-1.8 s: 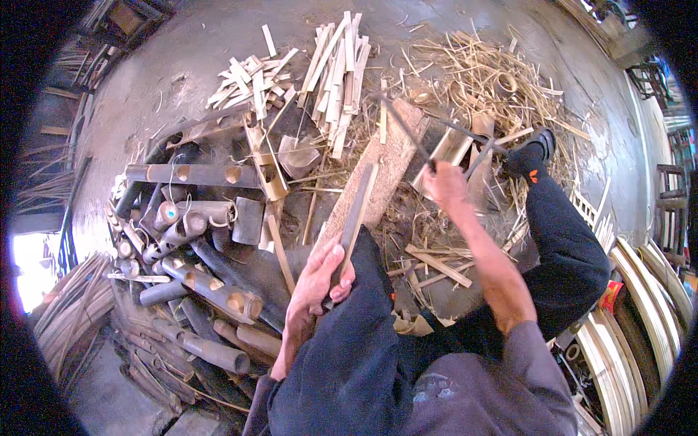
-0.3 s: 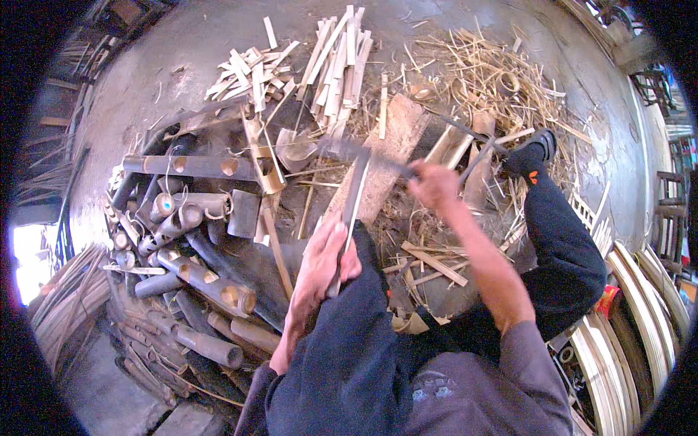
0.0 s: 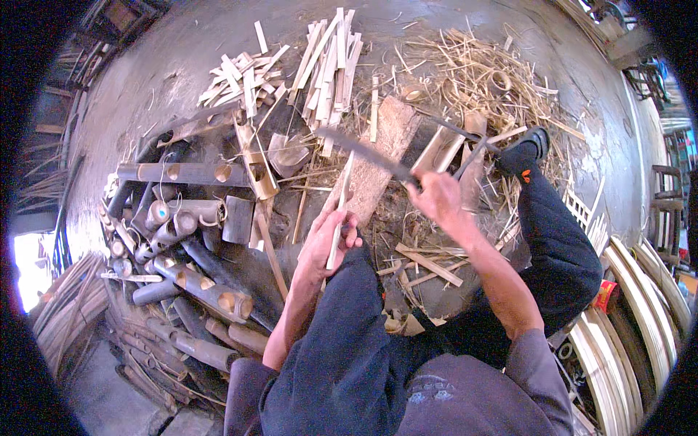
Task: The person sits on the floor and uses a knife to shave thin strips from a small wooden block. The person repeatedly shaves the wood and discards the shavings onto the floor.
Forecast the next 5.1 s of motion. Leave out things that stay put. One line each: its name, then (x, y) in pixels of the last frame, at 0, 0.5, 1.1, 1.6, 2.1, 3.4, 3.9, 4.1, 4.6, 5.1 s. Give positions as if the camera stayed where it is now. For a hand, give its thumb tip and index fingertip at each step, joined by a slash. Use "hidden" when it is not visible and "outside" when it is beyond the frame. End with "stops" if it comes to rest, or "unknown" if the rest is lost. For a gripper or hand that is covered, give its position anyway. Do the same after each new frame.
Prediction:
long knife with black handle: (373, 157) (351, 175) (357, 155) (363, 138) (324, 207) (373, 178) (421, 179) (414, 190) (398, 176) (387, 174)
short bamboo slat: (341, 209) (346, 211) (346, 210) (318, 217) (343, 184) (352, 223) (323, 158) (336, 170) (356, 177) (378, 192)
left hand: (344, 212)/(351, 200) (353, 232)/(355, 214) (351, 255)/(351, 228) (353, 211)/(343, 192) (351, 217)/(350, 219) (351, 256)/(349, 231) (321, 145)/(315, 128) (320, 156)/(321, 142) (368, 175)/(364, 164) (383, 200)/(383, 187)
right hand: (411, 187)/(417, 179) (393, 189)/(396, 180) (426, 161)/(428, 162) (373, 184)/(377, 184) (379, 210)/(377, 194) (418, 186)/(416, 174) (427, 212)/(436, 186) (421, 234)/(427, 203) (413, 217)/(407, 195) (408, 203)/(396, 234)

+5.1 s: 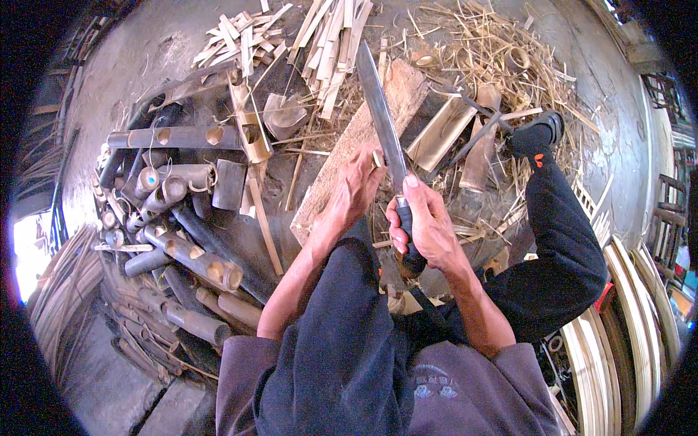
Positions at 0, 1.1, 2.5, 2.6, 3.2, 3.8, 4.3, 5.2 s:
long knife with black handle: (388, 142) (391, 143) (376, 195) (383, 192) (381, 186) (386, 185) (402, 144) (398, 150)
short bamboo slat: (377, 160) (382, 160) (350, 187) (352, 185) (341, 186) (332, 157) (382, 162) (389, 167)
left hand: (382, 170)/(383, 156) (387, 168)/(387, 153) (328, 188)/(337, 196) (327, 189)/(337, 199) (317, 193)/(325, 195) (288, 148)/(300, 130) (389, 169)/(386, 159) (392, 178)/(394, 163)
right hand: (411, 176)/(395, 209) (408, 185)/(393, 165) (378, 210)/(378, 217) (383, 210)/(382, 219) (384, 209)/(381, 215) (397, 210)/(393, 209) (424, 188)/(401, 182) (421, 187)/(405, 220)

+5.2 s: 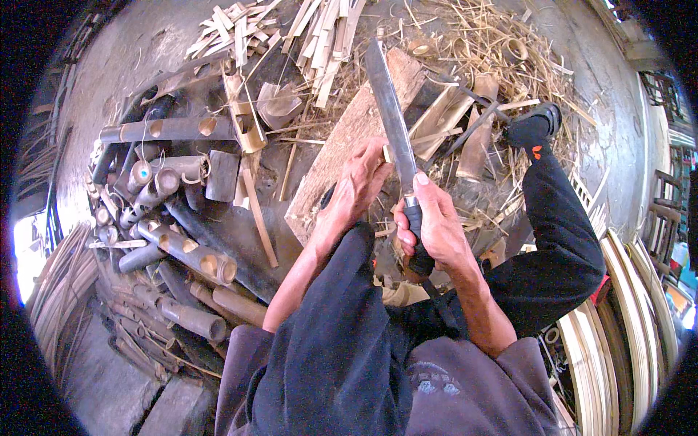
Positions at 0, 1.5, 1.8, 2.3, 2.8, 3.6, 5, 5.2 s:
long knife with black handle: (396, 136) (377, 115) (369, 119) (359, 137) (400, 132) (405, 136) (364, 167) (352, 170)
short bamboo slat: (386, 155) (382, 153) (368, 154) (368, 167) (390, 128) (409, 125) (355, 147) (314, 142)
left hand: (389, 166)/(391, 151) (381, 160)/(381, 142) (366, 186)/(342, 149) (325, 173)/(318, 155) (416, 121)/(412, 110) (439, 123)/(424, 119) (393, 108)/(379, 106) (325, 102)/(305, 103)
right hand: (420, 174)/(403, 208) (395, 188)/(390, 153) (394, 199)/(388, 164) (392, 184)/(387, 162) (401, 162)/(399, 156) (410, 159)/(415, 163) (388, 189)/(397, 189) (390, 204)/(395, 202)

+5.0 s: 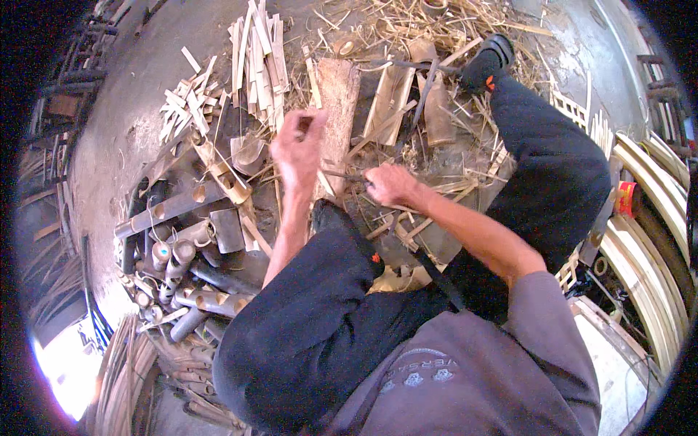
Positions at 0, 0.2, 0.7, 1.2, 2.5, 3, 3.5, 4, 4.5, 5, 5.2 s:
long knife with black handle: (340, 175) (332, 182) (365, 178) (335, 178) (349, 171) (358, 173) (357, 176) (290, 198) (318, 175) (333, 172) (334, 169)
short bamboo slat: (316, 163) (282, 174) (292, 168) (290, 183) (282, 176) (188, 111) stops
short bamboo slat: hidden (286, 160) (271, 159) (271, 159) (271, 159) (271, 159) (264, 159) (279, 176) (286, 179) stops
left hand: (324, 118)/(314, 121) (270, 138)/(256, 147) (256, 168)/(256, 174) (270, 184)/(281, 188) (281, 173)/(287, 168) (222, 144)/(225, 151) (272, 154)/(272, 153) (252, 199)/(266, 202) (266, 198)/(279, 197) (265, 198)/(277, 199) (265, 197)/(274, 194)
right hand: (370, 187)/(379, 183) (378, 200)/(383, 195) (385, 213)/(389, 197) (350, 205)/(353, 206) (376, 198)/(376, 200) (377, 199)/(386, 207) (376, 207)/(382, 195) (333, 229)/(337, 224) (346, 212)/(354, 212) (350, 202)/(359, 207) (356, 203)/(364, 206)

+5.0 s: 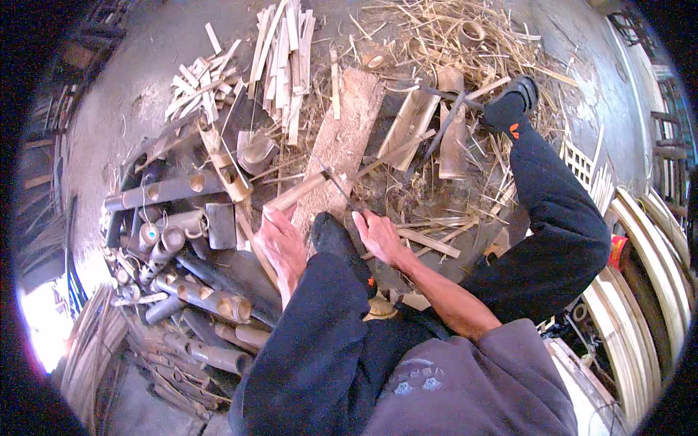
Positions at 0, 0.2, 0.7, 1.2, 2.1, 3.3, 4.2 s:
long knife with black handle: (338, 187) (340, 185) (345, 186) (347, 160) (338, 170) (327, 152) (312, 149)
short bamboo slat: (297, 193) (296, 193) (299, 187) (308, 176) (342, 190) (338, 184) (319, 185)
left hand: (269, 208)/(280, 210) (270, 207)/(278, 204) (270, 192)/(263, 174) (329, 172)/(321, 160) (356, 194)/(352, 180) (352, 187)/(347, 177) (318, 218)/(293, 196)
right hand: (351, 222)/(359, 226) (357, 223)/(363, 227) (365, 217)/(369, 226) (368, 212)/(365, 176) (372, 202)/(369, 239) (360, 210)/(353, 184) (348, 203)/(343, 179)

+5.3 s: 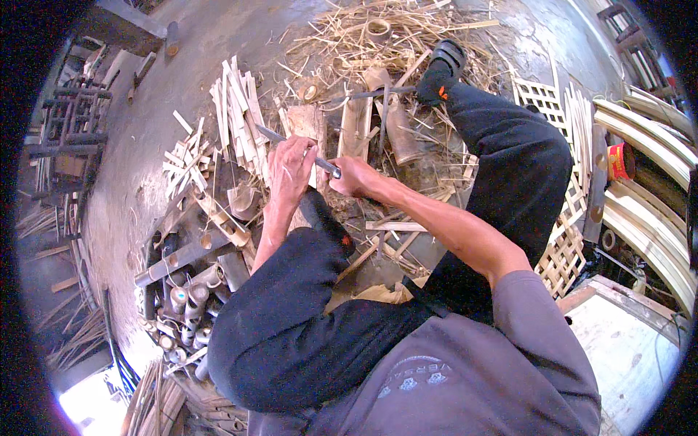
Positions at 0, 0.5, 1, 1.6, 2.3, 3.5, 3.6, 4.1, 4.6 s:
long knife with black handle: (321, 162) (321, 168) (317, 176) (326, 185) (316, 174) (319, 208) stops
short bamboo slat: (311, 169) (307, 164) (310, 144) (315, 143) (301, 148) (285, 201) (290, 220) (292, 229) (292, 219)
left hand: (316, 149)/(312, 145) (315, 145)/(309, 141) (318, 141)/(310, 133) (320, 142)/(313, 136) (311, 149)/(302, 141) (285, 180)/(277, 176) (264, 217)/(251, 209) (269, 236)/(261, 233) (274, 227)/(265, 220)
right hand: (330, 179)/(330, 174) (333, 185)/(335, 186) (333, 189)/(341, 190) (339, 199)/(347, 200) (335, 200)/(346, 202) (342, 228)/(351, 228) (344, 233)/(351, 233) stops

